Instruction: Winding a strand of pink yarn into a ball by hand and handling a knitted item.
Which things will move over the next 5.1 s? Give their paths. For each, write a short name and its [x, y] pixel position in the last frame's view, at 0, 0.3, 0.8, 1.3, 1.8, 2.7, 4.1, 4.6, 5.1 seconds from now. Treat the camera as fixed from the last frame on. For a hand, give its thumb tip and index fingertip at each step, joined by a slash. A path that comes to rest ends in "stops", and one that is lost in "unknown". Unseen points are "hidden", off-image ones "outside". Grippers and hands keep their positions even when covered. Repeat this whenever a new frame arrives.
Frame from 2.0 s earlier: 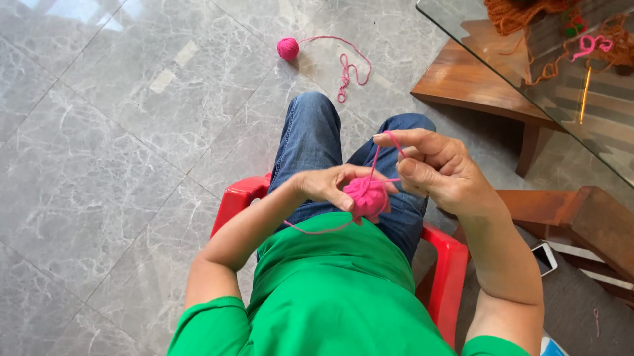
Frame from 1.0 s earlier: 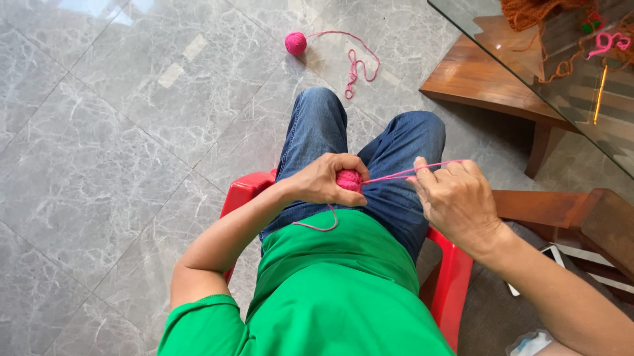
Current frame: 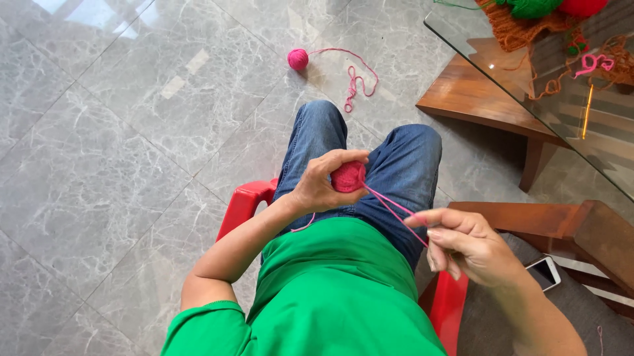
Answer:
pink crocheted ball with yarn tail: [348, 177] [345, 174] [342, 170] [337, 174] [346, 190] [371, 187] [369, 191] [376, 201] [354, 171]
left hand: [368, 192]/[367, 158] [365, 190]/[364, 161] [360, 184]/[356, 163] [336, 153]/[350, 160] [347, 190]/[353, 179] [366, 194]/[379, 172] [360, 201]/[370, 173] [370, 210]/[377, 185] [344, 161]/[358, 151]
right hand: [436, 233]/[411, 222] [514, 301]/[498, 308] [589, 336]/[587, 319] unknown

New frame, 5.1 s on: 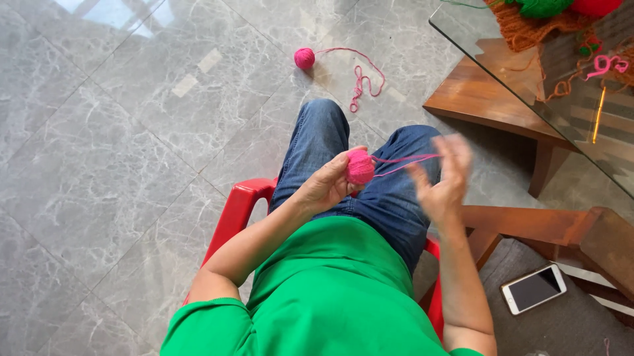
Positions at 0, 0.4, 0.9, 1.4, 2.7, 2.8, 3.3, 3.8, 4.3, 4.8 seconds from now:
pink crocheted ball with yarn tail: [359, 167] [369, 190] [362, 176] [369, 186] [367, 199] [372, 193] [404, 160] [437, 115] [437, 91] [436, 92]
left hand: [348, 156]/[363, 147] [369, 192]/[371, 174] [359, 189]/[366, 147] [365, 185]/[375, 167] [372, 199]/[370, 192] [376, 196]/[377, 187] [405, 169]/[409, 149] [441, 130]/[441, 109] [447, 97]/[445, 78] [434, 102]/[430, 94]
right hand: [408, 164]/[434, 137] [357, 201]/[370, 173] [356, 206]/[391, 158] [351, 198]/[379, 165] [349, 208]/[369, 174] [355, 201]/[376, 170] [391, 161]/[413, 133] [441, 109]/[452, 84] [430, 92]/[445, 66] [424, 87]/[447, 55]

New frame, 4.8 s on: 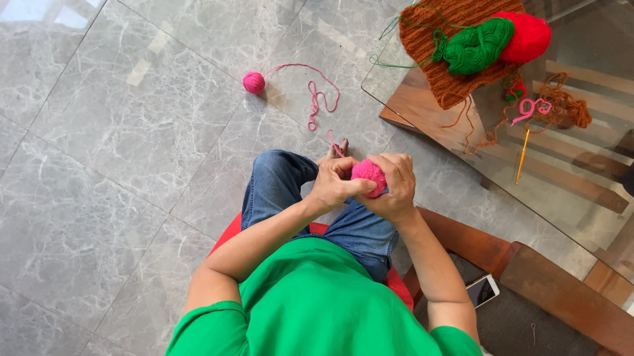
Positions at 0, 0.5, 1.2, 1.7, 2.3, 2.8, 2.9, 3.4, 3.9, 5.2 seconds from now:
pink crocheted ball with yarn tail: [368, 178] [364, 169] [361, 171] [353, 184] [349, 187] [346, 192] [346, 196] [347, 191] [348, 199] [349, 198]
left hand: [369, 180]/[366, 170] [367, 178]/[367, 161] [366, 180]/[364, 157] [359, 188]/[360, 171] [358, 194]/[357, 170] [353, 205]/[353, 173] [353, 207]/[354, 179] [350, 196]/[351, 173] [352, 206]/[352, 181] [342, 206]/[347, 177]
right hand: [355, 179]/[371, 156] [352, 177]/[374, 153] [355, 176]/[372, 156] [338, 192]/[359, 167] [335, 193]/[359, 169] [333, 206]/[355, 170] [332, 209]/[347, 176] [332, 200]/[354, 174] [326, 207]/[345, 179] [338, 206]/[353, 180]

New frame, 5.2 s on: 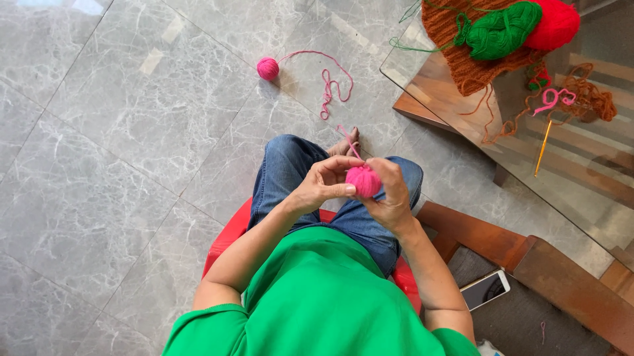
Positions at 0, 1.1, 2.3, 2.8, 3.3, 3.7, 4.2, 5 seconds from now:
pink crocheted ball with yarn tail: [363, 181] [362, 175] [360, 157] [355, 160] [357, 164] [356, 166] [356, 162] [373, 176]
gold crochet hook: [543, 147] [543, 147] [569, 159] [417, 203] [387, 209] [384, 214] [447, 226] [550, 147]
left hand: [356, 189]/[361, 160] [362, 194]/[367, 159] [355, 167]/[359, 139] [356, 173]/[353, 143] [359, 178]/[354, 144] [362, 179]/[354, 143] [360, 172]/[355, 143] [369, 185]/[371, 161]
right hand: [351, 189]/[368, 162] [366, 183]/[371, 158] [572, 168]/[565, 169] [432, 212]/[415, 195] [394, 210]/[384, 194] [381, 215]/[378, 199] [450, 220]/[435, 200] [543, 154]/[553, 137]

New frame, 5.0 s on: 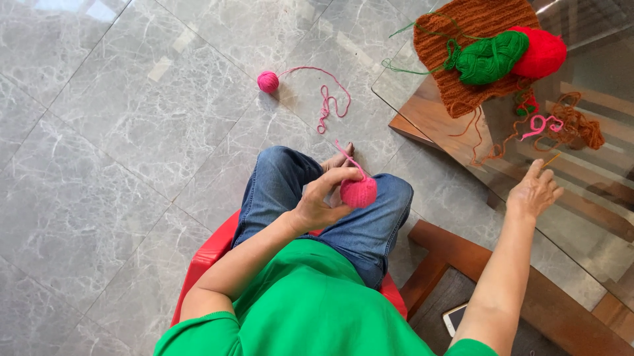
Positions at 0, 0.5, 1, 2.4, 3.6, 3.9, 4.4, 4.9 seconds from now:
pink crocheted ball with yarn tail: [359, 191] [351, 201] [342, 194] [341, 207] [346, 197] [347, 196] [350, 180] [346, 190]
left hand: [356, 200]/[357, 176] [353, 214]/[350, 178] [345, 209]/[347, 174] [343, 187]/[355, 189] [346, 200]/[346, 182] [345, 211]/[347, 181] [350, 195]/[346, 161] [347, 204]/[345, 169]
right hand: [533, 178]/[544, 162] [342, 208]/[353, 181] [351, 212]/[362, 174] [372, 173]/[372, 166] [348, 206]/[347, 188] [347, 206]/[347, 183] [350, 188]/[352, 174] [346, 200]/[350, 184]

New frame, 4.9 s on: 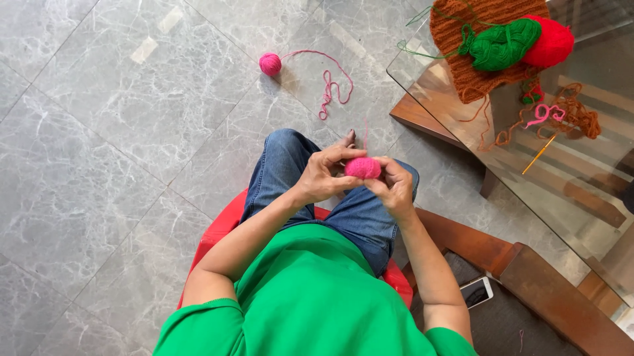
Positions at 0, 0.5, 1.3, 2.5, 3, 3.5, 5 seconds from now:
pink crocheted ball with yarn tail: [363, 168] [358, 176] [361, 184] [364, 175] [359, 170] [359, 173] [336, 205]
left hand: [364, 182]/[363, 146] [363, 181]/[358, 140] [366, 194]/[367, 173] [367, 190]/[361, 150] [366, 186]/[364, 151] [350, 158]/[362, 156] [342, 215]/[341, 195]
right hand: [362, 178]/[365, 163] [343, 194]/[362, 156] [349, 184]/[364, 162] [351, 181]/[371, 158] [352, 178]/[369, 156] [341, 186]/[368, 155] [516, 56]/[523, 59]

